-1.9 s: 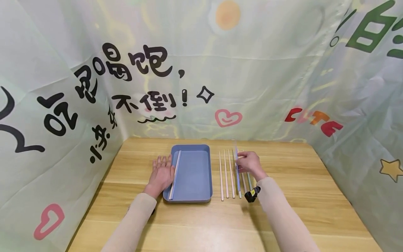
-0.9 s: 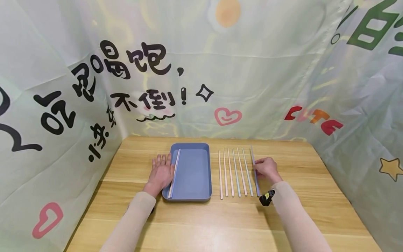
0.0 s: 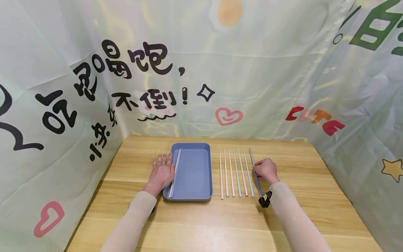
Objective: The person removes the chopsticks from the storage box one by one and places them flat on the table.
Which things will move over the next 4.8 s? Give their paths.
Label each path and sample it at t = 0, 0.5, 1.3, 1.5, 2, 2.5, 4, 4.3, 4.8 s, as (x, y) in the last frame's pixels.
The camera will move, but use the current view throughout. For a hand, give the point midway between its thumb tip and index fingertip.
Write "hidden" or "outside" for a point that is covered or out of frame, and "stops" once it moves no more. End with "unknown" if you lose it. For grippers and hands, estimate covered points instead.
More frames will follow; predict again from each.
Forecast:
right hand: (258, 169) (258, 170) (247, 159) (239, 157) (215, 153) (197, 156) (180, 166) stops

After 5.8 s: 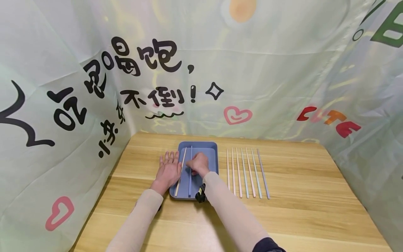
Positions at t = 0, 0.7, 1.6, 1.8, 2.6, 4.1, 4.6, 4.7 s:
purple chopstick: (191, 171) (195, 169) (210, 166) (214, 165) (236, 164) (271, 173) stops
right hand: (192, 165) (197, 162) (213, 156) (217, 155) (240, 155) (273, 168) stops

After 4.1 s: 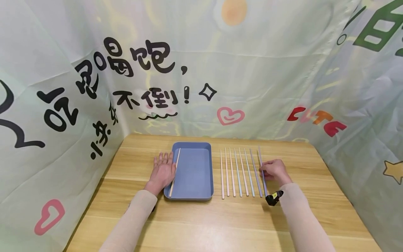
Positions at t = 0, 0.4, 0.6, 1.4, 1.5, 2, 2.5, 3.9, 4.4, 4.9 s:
right hand: (265, 167) (265, 167) (264, 168) (263, 168) (263, 168) (256, 162) (233, 153) (186, 161) (183, 164) (182, 164)

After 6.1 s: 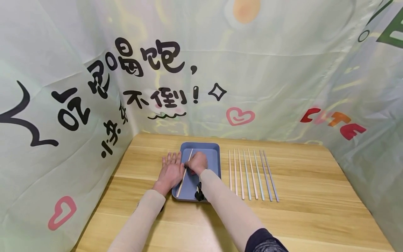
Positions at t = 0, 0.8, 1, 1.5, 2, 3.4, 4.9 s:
peach chopstick: (185, 173) (193, 172) (194, 170) (205, 169) (220, 166) (256, 169) hidden
right hand: (191, 165) (193, 164) (195, 161) (206, 157) (222, 155) (259, 159) unknown

